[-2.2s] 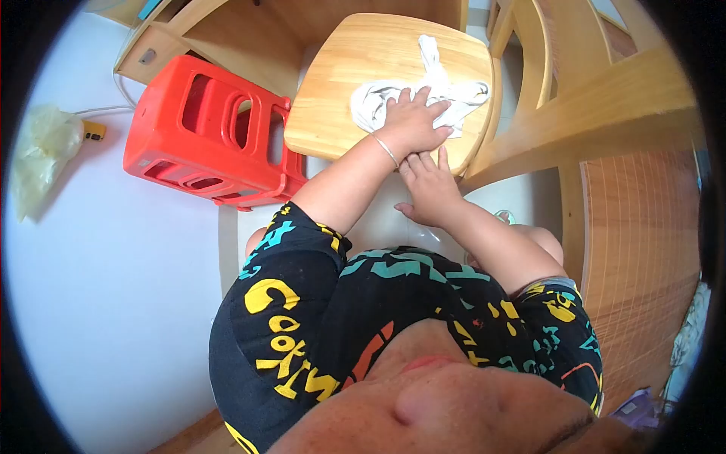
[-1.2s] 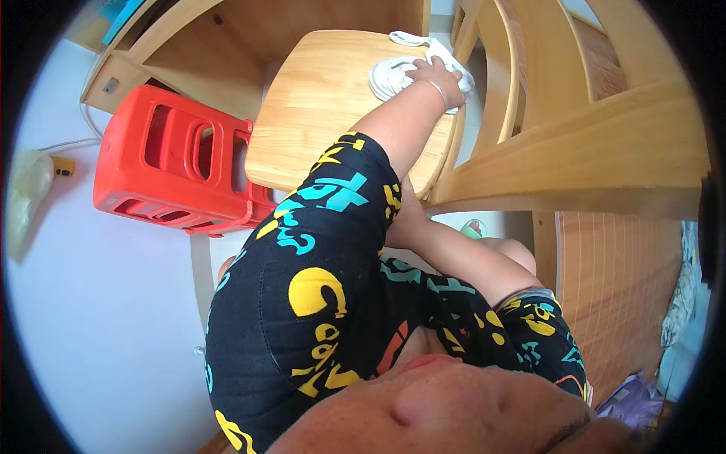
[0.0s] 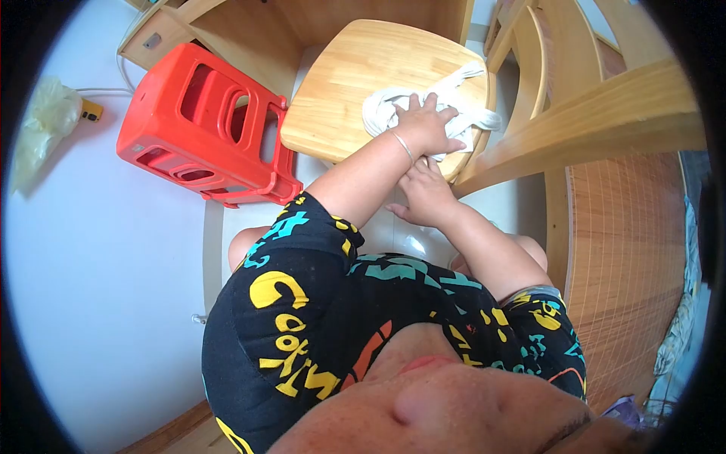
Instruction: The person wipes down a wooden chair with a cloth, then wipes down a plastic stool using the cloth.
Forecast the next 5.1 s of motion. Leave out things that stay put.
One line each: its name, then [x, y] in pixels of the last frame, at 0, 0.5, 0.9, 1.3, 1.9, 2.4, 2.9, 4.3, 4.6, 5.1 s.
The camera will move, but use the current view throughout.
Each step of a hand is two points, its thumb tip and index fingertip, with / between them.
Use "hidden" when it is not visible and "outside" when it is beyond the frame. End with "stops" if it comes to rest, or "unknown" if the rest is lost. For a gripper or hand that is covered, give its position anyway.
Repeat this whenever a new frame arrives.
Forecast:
white cloth: [424, 112] [402, 96] [348, 112] [360, 140] [379, 140] [364, 139] [384, 132] [344, 90] [332, 83] [327, 107]
left hand: [461, 149]/[455, 115] [440, 113]/[426, 86] [387, 124]/[371, 99] [397, 171]/[390, 135] [405, 171]/[405, 135] [390, 170]/[386, 138] [405, 156]/[406, 130] [377, 96]/[368, 77] [364, 80]/[350, 65] [359, 103]/[342, 88]
right hand: [393, 208]/[393, 162] [393, 208]/[389, 164] [393, 210]/[388, 167] [380, 197]/[391, 147] [373, 205]/[378, 141] [359, 208]/[359, 149] [366, 192]/[388, 136] [378, 189]/[383, 146] [382, 190]/[383, 146] [385, 191]/[383, 146]

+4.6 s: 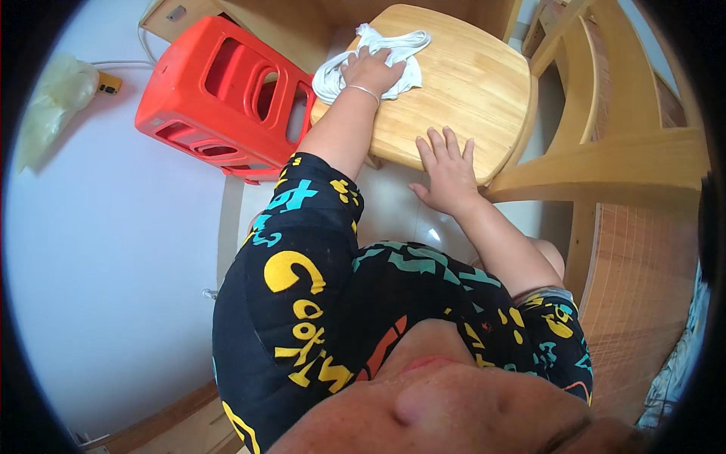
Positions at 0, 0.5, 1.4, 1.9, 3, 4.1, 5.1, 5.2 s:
white cloth: [369, 66] [363, 90] [390, 59] [365, 65] [389, 107] [354, 120] [423, 93] [410, 87]
left hand: [404, 66]/[390, 49] [399, 90]/[381, 73] [426, 61]/[410, 43] [397, 62]/[379, 48] [424, 112]/[405, 86] [362, 150]/[376, 121] [459, 115]/[453, 83] [445, 107]/[437, 78]

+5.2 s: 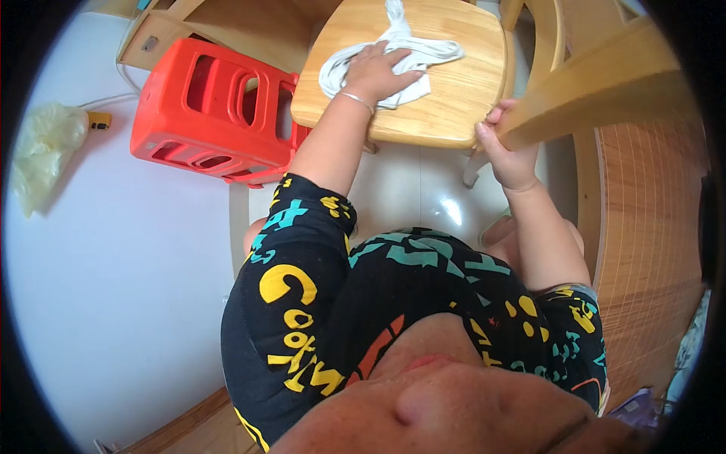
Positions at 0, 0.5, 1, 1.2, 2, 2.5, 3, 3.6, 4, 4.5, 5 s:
white cloth: [381, 66] [362, 99] [394, 102] [392, 79] [331, 93] [324, 91] [314, 69] [330, 92] [365, 68] [420, 59] [366, 95]
left hand: [419, 78]/[408, 52] [401, 106]/[382, 80] [437, 115]/[424, 80] [435, 94]/[423, 63] [368, 89]/[342, 71] [354, 83]/[329, 67] [337, 52]/[312, 49] [365, 85]/[337, 68] [408, 67]/[382, 46] [465, 69]/[444, 41] [406, 107]/[394, 76]

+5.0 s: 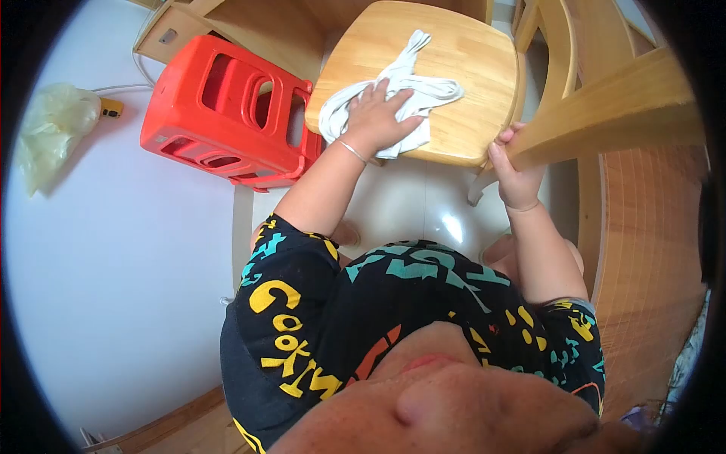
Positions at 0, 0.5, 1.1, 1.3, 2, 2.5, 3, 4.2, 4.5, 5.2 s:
white cloth: [381, 107] [370, 61] [442, 77] [432, 100] [368, 74] [423, 54] [438, 102] [414, 62] [434, 81] [393, 96]
left hand: [420, 121]/[410, 90] [408, 62]/[385, 44] [484, 96]/[467, 64] [469, 122]/[460, 88] [404, 79]/[387, 56] [461, 60]/[439, 37] [470, 130]/[466, 96] [453, 62]/[428, 43] [472, 97]/[459, 69] [426, 122]/[416, 87]

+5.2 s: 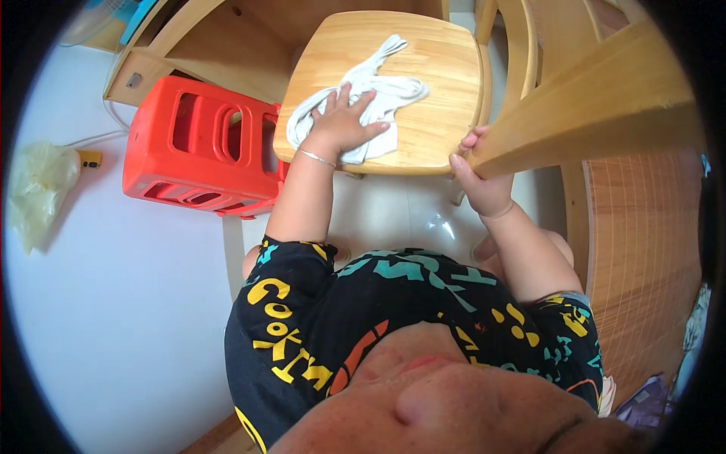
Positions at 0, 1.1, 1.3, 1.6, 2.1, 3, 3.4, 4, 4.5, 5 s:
white cloth: [349, 109] [377, 118] [341, 128] [316, 101] [330, 111] [360, 131] [348, 78] [434, 88] [417, 131] [444, 79]
left hand: [387, 130]/[372, 94] [413, 143]/[405, 102] [375, 151]/[367, 113] [353, 109]/[333, 80] unknown

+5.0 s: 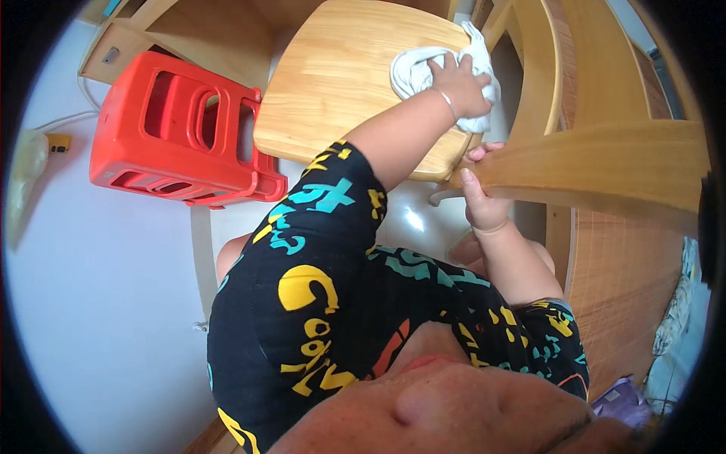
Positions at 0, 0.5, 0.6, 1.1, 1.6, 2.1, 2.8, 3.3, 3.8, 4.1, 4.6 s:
white cloth: [448, 77] [451, 70] [447, 75] [400, 136] [406, 140] [369, 140] [298, 131] [387, 144] [365, 143] [301, 136] [353, 153]
left hand: [485, 104]/[487, 81] [488, 86]/[483, 61] [483, 93]/[476, 67] [418, 181]/[440, 145] [435, 173]/[454, 145] [374, 176]/[411, 151] [302, 161]/[326, 131] [410, 178]/[422, 137] [378, 171]/[400, 143] [313, 160]/[326, 132] [372, 187]/[380, 151]
right hand: [455, 174]/[482, 145] [460, 169]/[486, 140] [460, 168]/[483, 140] [459, 164]/[476, 149] [464, 164]/[483, 139] [466, 160]/[485, 137] [459, 160]/[479, 142] [461, 159]/[474, 155] [464, 158]/[485, 138] [462, 159]/[487, 137] [522, 208]/[492, 135]

